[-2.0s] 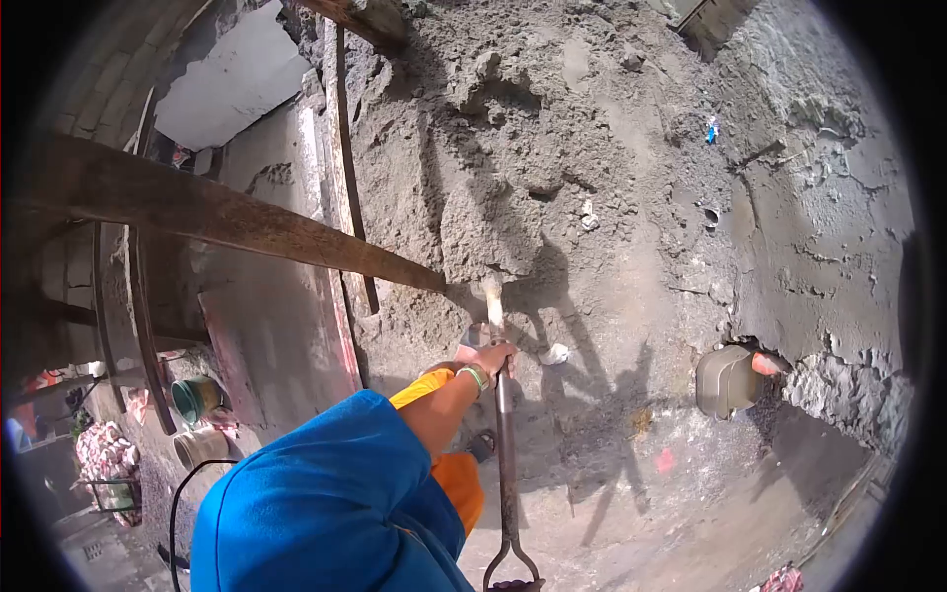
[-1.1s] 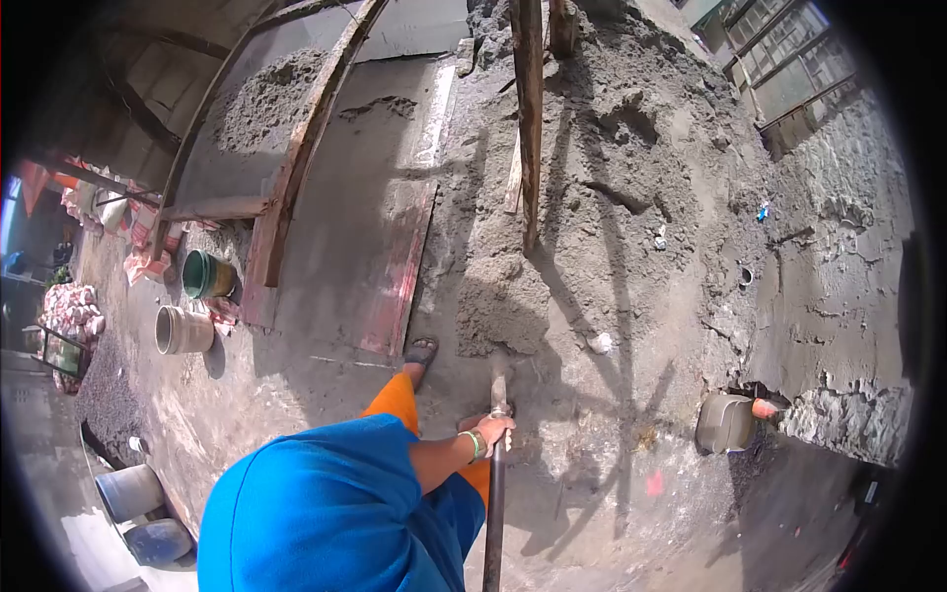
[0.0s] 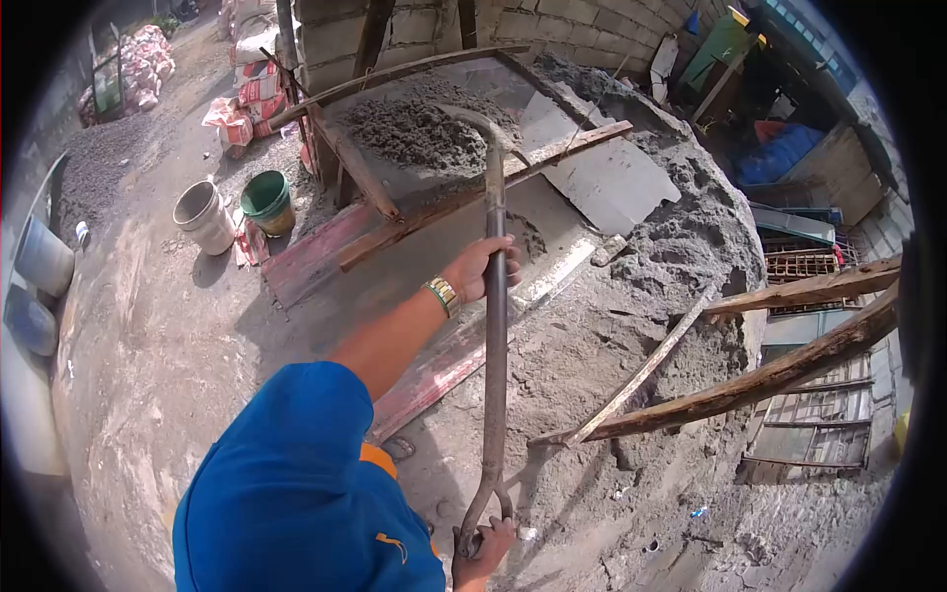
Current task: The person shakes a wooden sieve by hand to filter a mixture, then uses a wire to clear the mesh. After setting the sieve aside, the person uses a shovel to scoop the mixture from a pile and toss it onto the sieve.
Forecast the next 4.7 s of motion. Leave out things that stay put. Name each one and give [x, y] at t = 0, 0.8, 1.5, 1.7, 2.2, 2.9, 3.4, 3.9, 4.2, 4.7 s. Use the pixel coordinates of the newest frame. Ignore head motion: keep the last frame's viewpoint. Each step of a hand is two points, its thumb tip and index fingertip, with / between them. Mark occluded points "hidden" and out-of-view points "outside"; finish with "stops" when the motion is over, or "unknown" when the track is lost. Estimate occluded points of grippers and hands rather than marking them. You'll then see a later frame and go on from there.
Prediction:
metal shovel with D-handle: [496, 296] [542, 588] [572, 541] [615, 512] [565, 538] [460, 591] [457, 539] [504, 477] [574, 356] [554, 287]
left hand: [509, 236]/[512, 238] outside [565, 539]/[563, 535] [617, 500]/[615, 497] [578, 533]/[577, 523] [470, 591]/[467, 579] [468, 534]/[462, 520] [517, 471]/[508, 455] [590, 330]/[575, 320] [563, 269]/[569, 262]
right hand: [454, 528]/[481, 527] outside outside outside/[569, 589] outside outside outside outside outside [505, 533]/[517, 525]

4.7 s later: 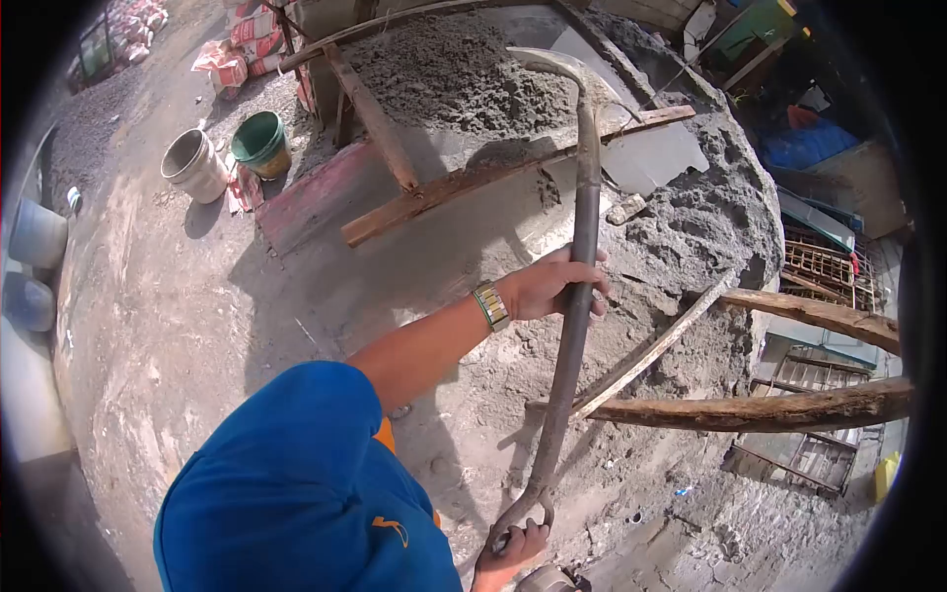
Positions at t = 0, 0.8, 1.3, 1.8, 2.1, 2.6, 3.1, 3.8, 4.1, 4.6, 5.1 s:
metal shovel with D-handle: [582, 281] [549, 543] [521, 504] [472, 358] [467, 326] [470, 318] [480, 337] [505, 360] [514, 349] [497, 328] [517, 334]
left hand: [598, 270]/[604, 256] [556, 517]/[555, 520] [526, 466]/[523, 469] [472, 346]/[470, 351] [459, 307]/[458, 309] [460, 302]/[459, 307] [472, 314]/[471, 319] [507, 364]/[505, 362] [520, 356]/[518, 353] [494, 319]/[492, 320] [517, 325]/[514, 327]
right hand: [499, 529]/[512, 525] outside outside [486, 472]/[499, 469] [492, 418]/[502, 416] [498, 406]/[509, 401] [496, 421]/[505, 419] [483, 481]/[493, 479] [478, 471]/[488, 470] [494, 426]/[502, 426] [519, 426]/[527, 429]

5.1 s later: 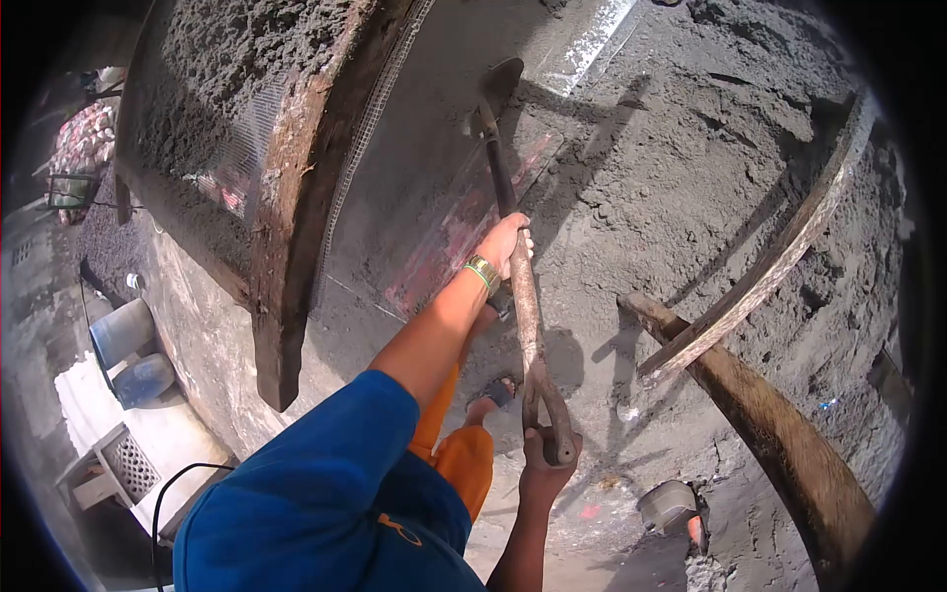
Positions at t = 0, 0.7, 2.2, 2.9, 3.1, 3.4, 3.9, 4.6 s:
metal shovel with D-handle: [516, 244] [540, 227] [500, 298] [484, 332] [474, 324] [437, 356] [413, 409] [494, 567]
left hand: [528, 217]/[524, 223] [562, 220]/[557, 213] [513, 277]/[508, 278] [491, 290]/[502, 288] [483, 304]/[483, 316] [446, 330]/[447, 339] [429, 387]/[432, 387] [530, 495]/[532, 501]
right hand: [527, 428]/[546, 428] [518, 475]/[540, 476] [511, 494]/[530, 494] [487, 528]/[491, 522] [465, 510]/[467, 505] [454, 523]/[456, 522] [480, 565]/[483, 568] outside

